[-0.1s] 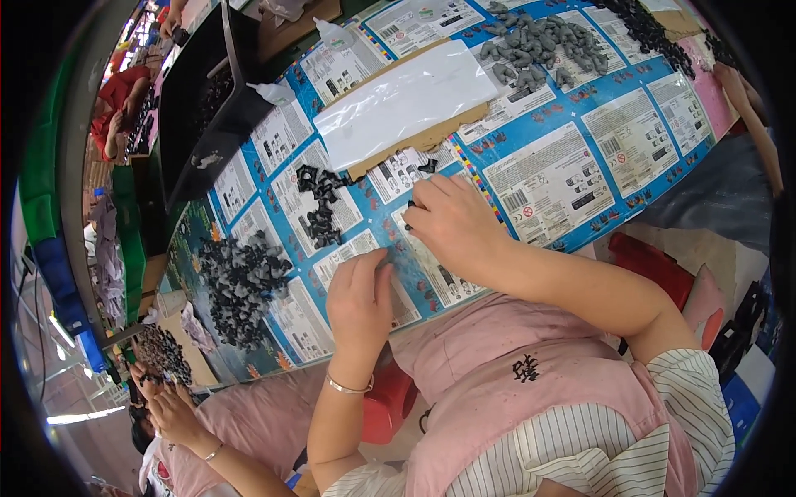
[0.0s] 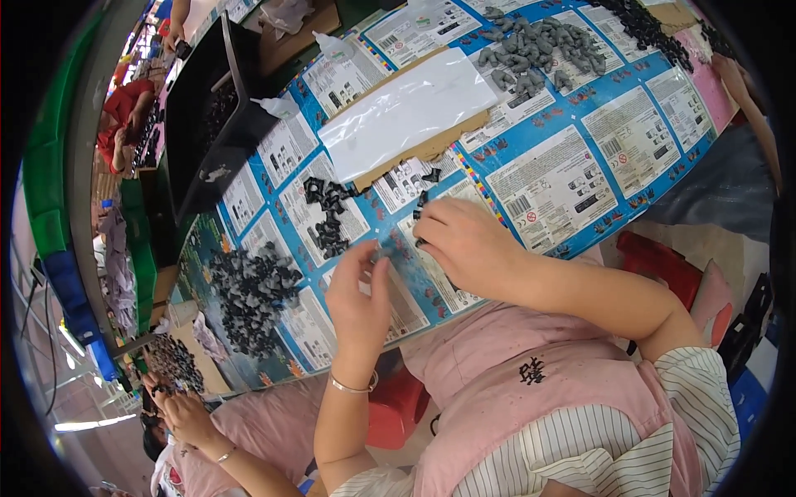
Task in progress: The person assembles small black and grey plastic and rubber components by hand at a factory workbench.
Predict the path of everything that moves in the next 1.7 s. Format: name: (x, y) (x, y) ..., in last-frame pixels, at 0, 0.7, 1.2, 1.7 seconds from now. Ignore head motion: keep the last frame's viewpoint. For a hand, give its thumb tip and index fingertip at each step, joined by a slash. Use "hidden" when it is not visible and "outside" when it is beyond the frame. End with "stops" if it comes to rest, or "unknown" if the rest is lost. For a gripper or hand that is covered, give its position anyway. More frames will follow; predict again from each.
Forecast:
small grey plastic part: (377, 255) (392, 105) (387, 109) (466, 237)
small black plastic part: (420, 242) (526, 205) (511, 217) (498, 246)
left hand: (382, 258)/(376, 245) (387, 109)/(379, 104) (386, 114)/(376, 107) (459, 245)/(448, 235)
right hand: (430, 246)/(424, 237) (524, 221)/(512, 200) (515, 231)/(506, 211) (507, 258)/(509, 240)

